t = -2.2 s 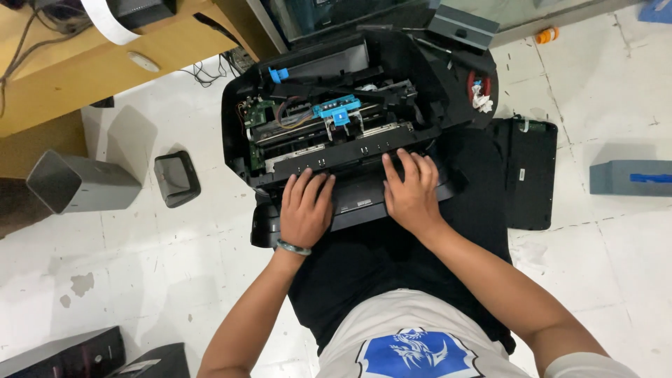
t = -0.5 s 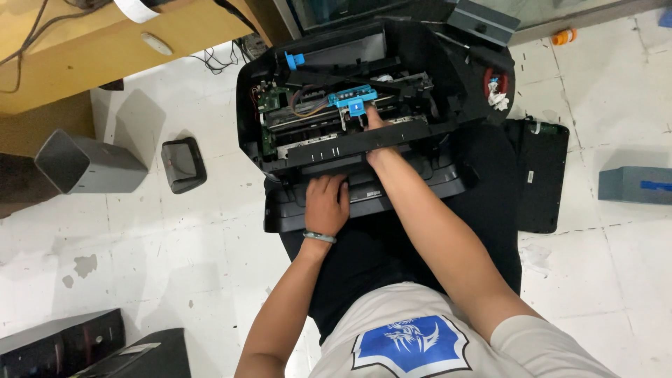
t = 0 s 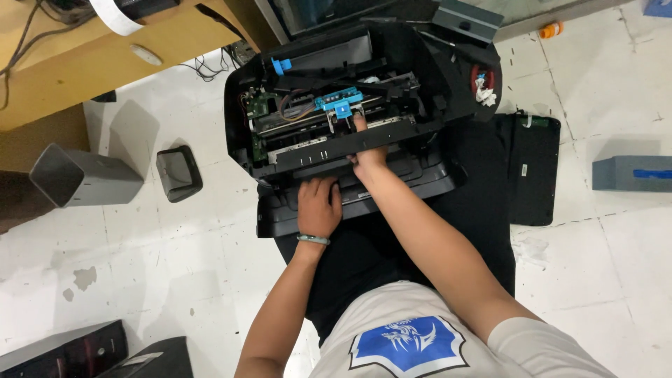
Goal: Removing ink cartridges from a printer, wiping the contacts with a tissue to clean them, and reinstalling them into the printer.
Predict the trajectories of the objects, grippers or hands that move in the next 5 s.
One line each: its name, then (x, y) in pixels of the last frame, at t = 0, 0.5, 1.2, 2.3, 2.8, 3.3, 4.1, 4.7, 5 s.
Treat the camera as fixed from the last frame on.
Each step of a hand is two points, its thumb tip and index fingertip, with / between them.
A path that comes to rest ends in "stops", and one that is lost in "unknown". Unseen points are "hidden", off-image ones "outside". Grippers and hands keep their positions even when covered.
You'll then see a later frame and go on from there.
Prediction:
black inkjet printer: (339, 122) (338, 122) (334, 112) (301, 136) (302, 132) (310, 115) stops
black ink cartridge: (357, 114) (375, 168) (407, 184) (380, 216) (380, 197) (390, 164) (393, 178) (398, 186) (394, 168)
left hand: (335, 184)/(336, 179) (335, 186)/(335, 176) (311, 162)/(313, 137) (271, 188)/(276, 176) (274, 197)/(274, 178) (289, 178)/(290, 160) (298, 176)/(304, 148) (388, 201)/(378, 178) (389, 182)/(378, 164)
right hand: (355, 116)/(358, 131) (376, 166)/(376, 180) (414, 185)/(407, 185) (371, 229)/(379, 215) (368, 218)/(379, 200) (377, 186)/(389, 174) (386, 186)/(394, 183) (394, 193)/(393, 199) (412, 169)/(406, 156)

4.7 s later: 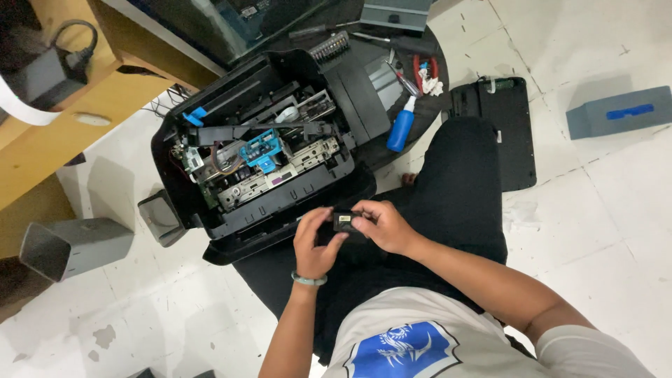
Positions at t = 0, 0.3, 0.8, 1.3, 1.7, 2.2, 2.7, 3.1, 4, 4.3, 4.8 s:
black ink cartridge: (344, 222) (336, 207) (324, 168) (321, 166) (316, 165) (315, 159) (289, 178) (260, 210) (278, 204) (279, 211) (288, 213)
crumpled white tissue: (432, 85) (432, 85) (432, 85) (426, 78) (426, 77) (387, 75) (303, 156) (261, 201) (269, 206) (270, 219) (301, 201)
left hand: (346, 230)/(330, 209) (342, 211)/(327, 195) (331, 174)/(314, 162) (328, 172)/(312, 161) (325, 171)/(310, 162) (324, 167)/(305, 159) (295, 187)/(274, 166) (276, 210)/(250, 193) (294, 201)/(243, 169) (300, 208)/(257, 177) (309, 213)/(262, 173)
right hand: (351, 219)/(353, 223) (357, 199)/(354, 179) (423, 83)/(433, 72) (426, 89)/(429, 79) (426, 91)/(425, 85) (386, 77)/(391, 74) (308, 164)/(306, 148) (271, 202)/(257, 202) (285, 202)/(271, 208) (285, 216)/(276, 222) (307, 204)/(303, 191)

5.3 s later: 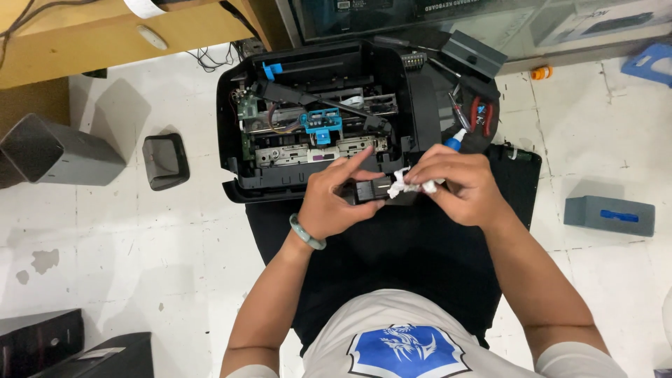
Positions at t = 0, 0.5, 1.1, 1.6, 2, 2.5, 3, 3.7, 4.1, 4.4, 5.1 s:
black ink cartridge: (373, 189) (374, 199) (374, 196) (372, 199) (371, 200) (369, 200) (365, 203) (379, 197) (373, 201) (376, 197) (367, 153)
crumpled white tissue: (406, 185) (391, 198) (410, 175) (387, 194) (409, 183) (384, 184) (380, 195) (407, 177) (388, 191) (398, 184) (383, 137)
left hand: (380, 200)/(370, 144) (386, 209)/(378, 151) (378, 210)/(358, 144) (380, 207)/(356, 142) (375, 212)/(347, 145) (377, 211)/(347, 142) (376, 213)/(358, 149) (382, 209)/(354, 144) (385, 212)/(362, 146) (385, 211)/(345, 152) (361, 145)/(357, 114)
right hand: (417, 181)/(410, 183) (412, 192)/(395, 205) (423, 181)/(417, 161) (400, 200)/(392, 205) (425, 185)/(416, 191) (407, 185)/(397, 192) (393, 200)/(388, 204) (411, 190)/(412, 176) (397, 199)/(394, 196) (401, 196)/(404, 188) (390, 145)/(392, 138)

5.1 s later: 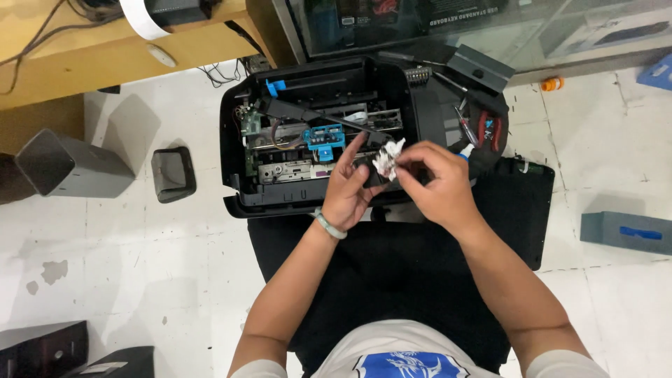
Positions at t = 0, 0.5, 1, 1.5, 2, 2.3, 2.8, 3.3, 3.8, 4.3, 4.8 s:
black ink cartridge: (372, 173) (366, 129) (364, 144) (363, 142) (357, 132) (360, 145) (361, 144) (360, 138) (369, 140) (375, 152) (372, 157)
crumpled white tissue: (387, 160) (378, 108) (363, 122) (361, 121) (391, 103) (358, 131) (405, 94) (389, 109) (390, 106) (379, 115) (360, 125)
left hand: (365, 166)/(361, 133) (346, 120)/(360, 106) (347, 132)/(357, 119) (346, 126)/(352, 112) (339, 122)/(347, 110) (350, 134)/(351, 121) (348, 146)/(344, 123) (371, 152)/(327, 110) (383, 149)/(325, 103) (392, 168)/(339, 109) (389, 168)/(334, 114)
right hand: (395, 167)/(396, 161) (386, 114)/(386, 107) (372, 124)/(368, 127) (371, 124)/(367, 117) (397, 112)/(410, 94) (366, 139)/(372, 119) (408, 101)/(422, 89) (393, 119)/(410, 95) (395, 114)/(406, 94) (384, 126)/(396, 99) (370, 132)/(369, 112)

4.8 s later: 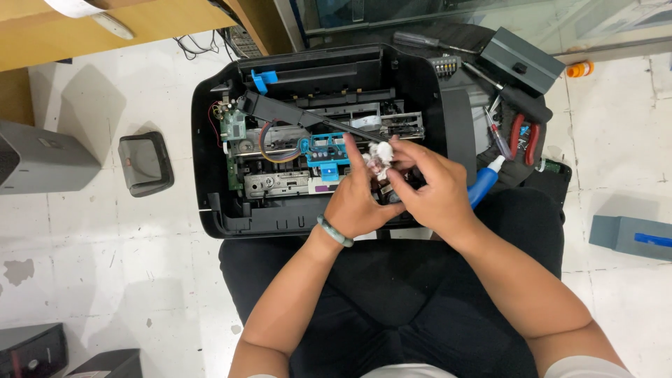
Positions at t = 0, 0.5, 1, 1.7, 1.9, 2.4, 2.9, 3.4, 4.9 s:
black ink cartridge: (390, 193) (397, 199) (402, 199) (399, 192) (393, 185) (389, 181) (380, 174) (383, 169) (385, 169)
crumpled white tissue: (379, 158) (382, 165) (398, 146) (436, 110) (458, 100) (421, 133) (391, 157) (398, 146) (406, 145)
left hand: (410, 205)/(343, 136) (420, 219)/(345, 134) (419, 222)/(349, 136) (414, 211)/(348, 134) (401, 194)/(352, 137) (394, 180)/(351, 137) (391, 174)/(338, 135) (390, 173)/(332, 129) (378, 169)/(335, 128)
right hand: (391, 165)/(392, 142) (395, 171)/(393, 147) (404, 156)/(422, 122) (438, 121)/(462, 102) (460, 114)/(473, 102) (425, 144)/(436, 126) (397, 170)/(401, 154) (400, 160)/(409, 142) (418, 158)/(421, 143)

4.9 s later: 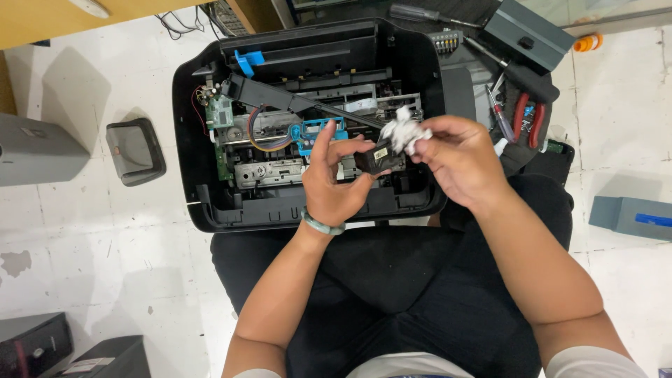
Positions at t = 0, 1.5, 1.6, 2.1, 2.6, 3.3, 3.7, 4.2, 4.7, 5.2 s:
black inkjet printer: (309, 127) (309, 127) (309, 127) (309, 127) (309, 127) (312, 144) stops
black ink cartridge: (381, 159) (367, 146) (367, 145) (388, 157) (411, 132) (378, 261) (374, 197) (345, 163) (339, 154) (339, 155)
crumpled white tissue: (404, 130) (485, 87) (479, 86) stops
left hand: (375, 159)/(327, 116) (373, 158)/(328, 115) (374, 159)/(327, 114) (398, 182)/(348, 125) (400, 236)/(392, 206) (319, 229)/(315, 224) stops
right hand: (417, 146)/(420, 129) (499, 91)/(499, 73) (499, 76)/(497, 68) (398, 167)/(392, 146) (419, 135)/(416, 109) (374, 277)/(376, 249) (362, 221)/(371, 183) (337, 177)/(354, 152) (335, 171)/(345, 150) (334, 179)/(355, 143)

